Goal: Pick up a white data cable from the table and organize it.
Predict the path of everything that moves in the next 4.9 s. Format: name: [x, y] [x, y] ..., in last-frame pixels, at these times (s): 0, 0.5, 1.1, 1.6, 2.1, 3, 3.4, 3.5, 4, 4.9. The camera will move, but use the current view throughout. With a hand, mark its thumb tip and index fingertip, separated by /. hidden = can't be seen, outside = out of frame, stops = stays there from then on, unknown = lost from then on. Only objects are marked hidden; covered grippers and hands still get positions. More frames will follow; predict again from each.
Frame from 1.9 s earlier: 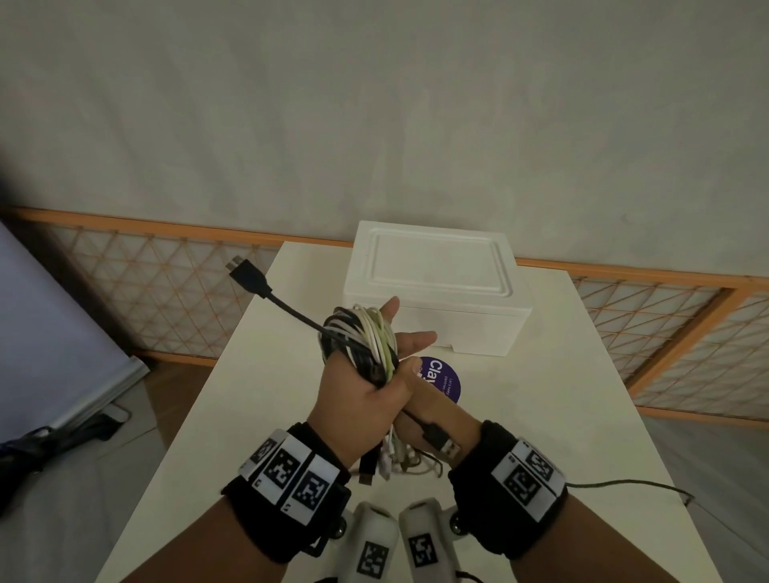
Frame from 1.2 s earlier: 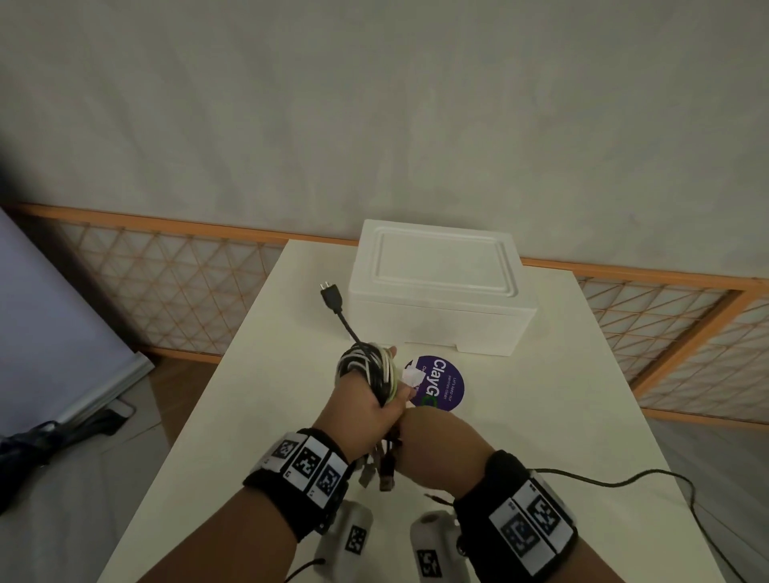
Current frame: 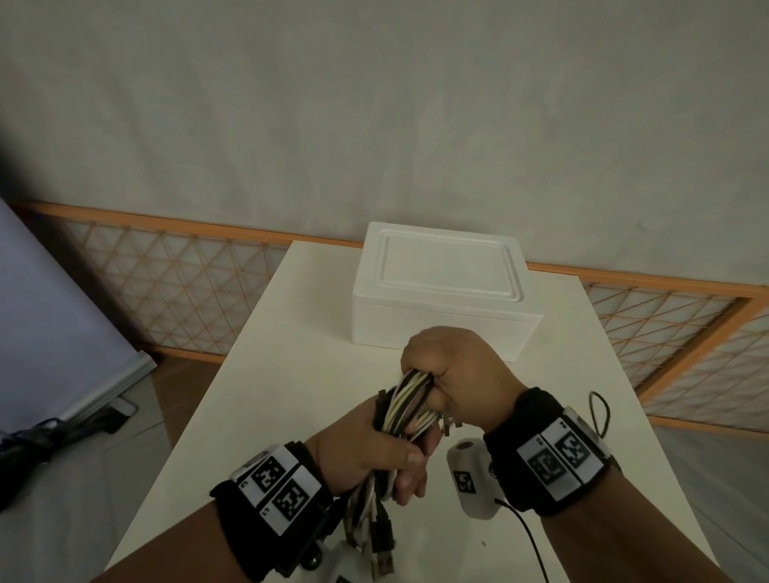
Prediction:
bundle of black and white data cables: [394, 427] [393, 428] [379, 399] [376, 392] [340, 380] [356, 405] [363, 417] [362, 419] [371, 384] [350, 381]
left hand: [426, 453]/[434, 444] [416, 460]/[430, 454] [404, 418]/[419, 421] [398, 405]/[411, 400] [356, 354]/[363, 347] [382, 382]/[386, 384] [366, 380]/[388, 409] [385, 408]/[394, 404] [397, 410]/[418, 392] [370, 370]/[382, 320]
right hand: [390, 378]/[412, 379] [418, 439]/[407, 397] [403, 339]/[386, 361] [402, 321]/[382, 360] [394, 414]/[379, 409] [418, 453]/[404, 452] [378, 394]/[371, 386] [377, 385]/[368, 373] [394, 358]/[379, 340] [411, 421]/[397, 420]

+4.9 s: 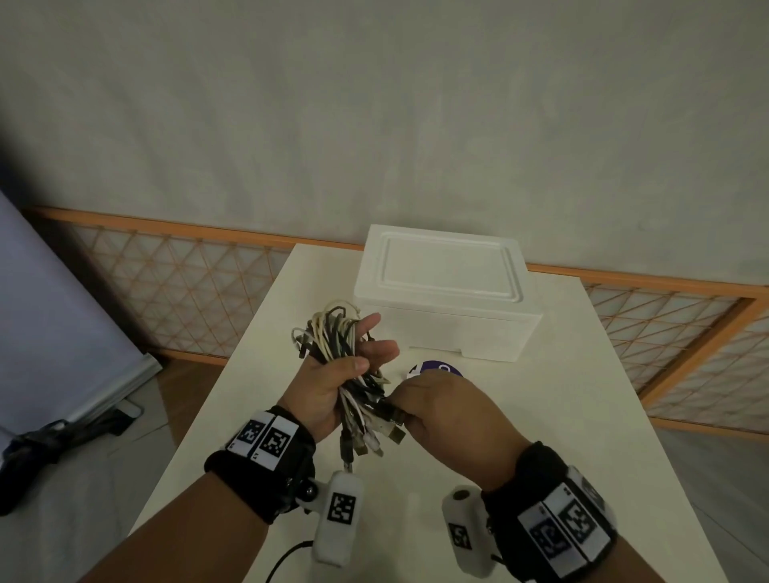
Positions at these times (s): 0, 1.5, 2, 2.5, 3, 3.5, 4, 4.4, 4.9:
bundle of black and white data cables: [350, 379] [377, 451] [373, 469] [392, 419] [361, 414] [342, 401] [351, 391] [311, 363] [312, 373]
left hand: [369, 367]/[380, 319] [428, 417]/[429, 398] [434, 448]/[422, 424] [414, 507]/[415, 402] [393, 452]/[393, 386] [341, 439]/[357, 408] [340, 423]/[348, 410] [300, 379]/[313, 369] [304, 375]/[315, 365]
right hand: [409, 418]/[396, 418] [366, 484]/[367, 398] [360, 498]/[366, 404] [367, 458]/[393, 385] [367, 345]/[367, 361] [358, 327]/[356, 370] [367, 313]/[350, 349] [377, 401]/[360, 387] [356, 409]/[351, 404]

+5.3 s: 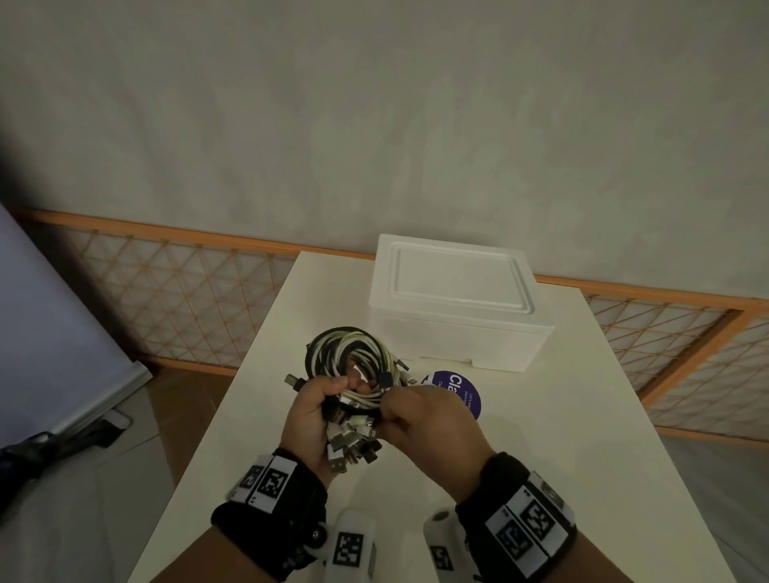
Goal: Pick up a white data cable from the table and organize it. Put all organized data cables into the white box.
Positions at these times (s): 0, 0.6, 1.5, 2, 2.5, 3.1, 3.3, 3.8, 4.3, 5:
bundle of black and white data cables: [347, 382] [375, 420] [392, 429] [386, 391] [364, 382] [355, 377] [374, 401] [375, 427] [351, 380] [348, 361]
left hand: [355, 383]/[356, 381] [373, 436]/[382, 427] [401, 426]/[396, 416] [389, 403]/[394, 382] [366, 384]/[368, 390] [357, 376]/[353, 391] [370, 398]/[368, 386] [369, 428]/[380, 400] [345, 382]/[342, 370] [350, 352]/[347, 368]
right hand: [374, 425]/[387, 423] [378, 409]/[354, 357] [399, 399]/[394, 383] [391, 388]/[392, 387] [409, 372]/[406, 368] [432, 390]/[431, 371] [446, 345]/[415, 316] [395, 345]/[386, 389] [415, 401]/[407, 394] [379, 384]/[383, 380]

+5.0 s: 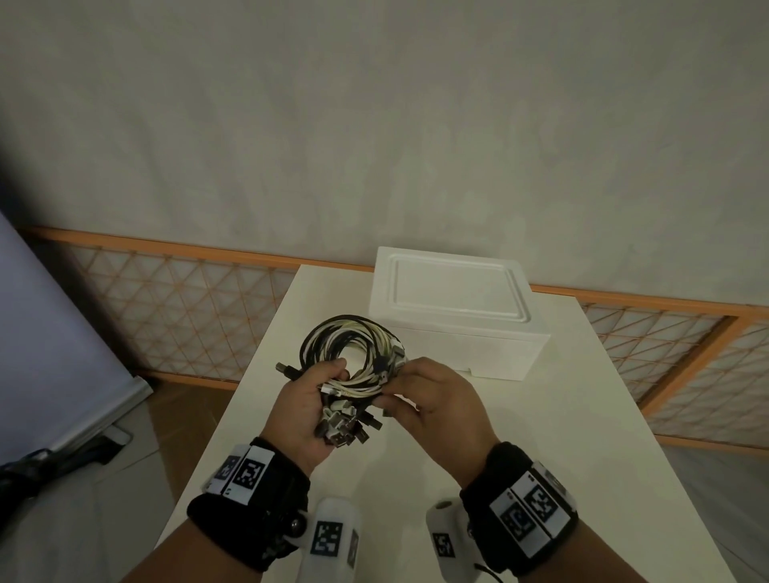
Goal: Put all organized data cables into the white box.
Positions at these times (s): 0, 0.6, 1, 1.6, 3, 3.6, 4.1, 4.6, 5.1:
bundle of black and white data cables: [348, 369] [351, 368] [357, 365] [366, 387] [327, 403] [405, 383] [414, 337] [413, 333] [420, 354]
white box drawer: [458, 349] [458, 349] [458, 349] [458, 349] [462, 383] [465, 417] stops
left hand: [350, 361]/[348, 376] [352, 362]/[366, 374] [374, 382]/[379, 373] [379, 410]/[386, 390] [317, 431]/[323, 397] [389, 412]/[401, 375] [411, 340]/[418, 336] [380, 320]/[412, 338] [392, 375]/[382, 343]
right hand: [379, 391]/[382, 388] [380, 385]/[391, 390] [376, 396]/[392, 395] [354, 362]/[375, 328] [440, 400]/[441, 394] [386, 376]/[399, 324] [413, 311]/[418, 319] [404, 316]/[417, 330] [406, 351]/[405, 336]

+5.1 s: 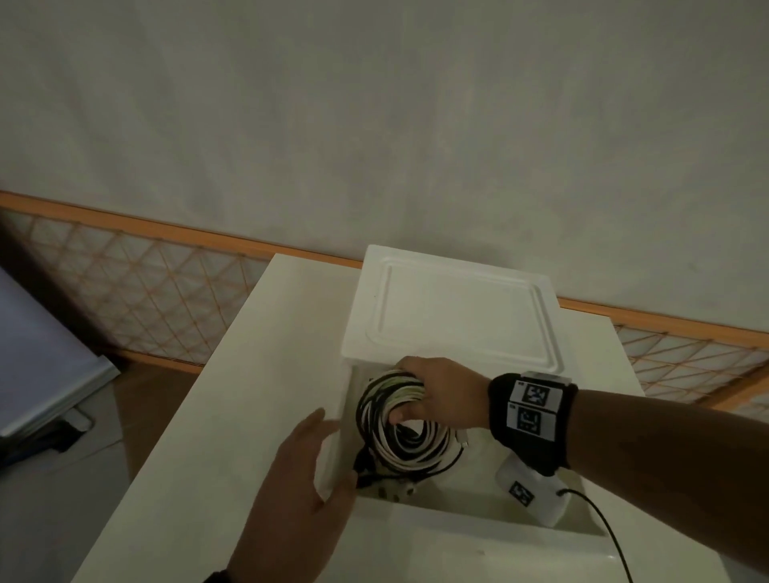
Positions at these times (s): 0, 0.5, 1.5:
bundle of black and white data cables: [405, 428] [394, 439] [400, 449]
left hand: [358, 472]/[349, 417] [369, 510]/[368, 509] [366, 501]/[380, 488]
right hand: [387, 419]/[389, 387] [374, 422]/[401, 407] [378, 401]/[388, 373]

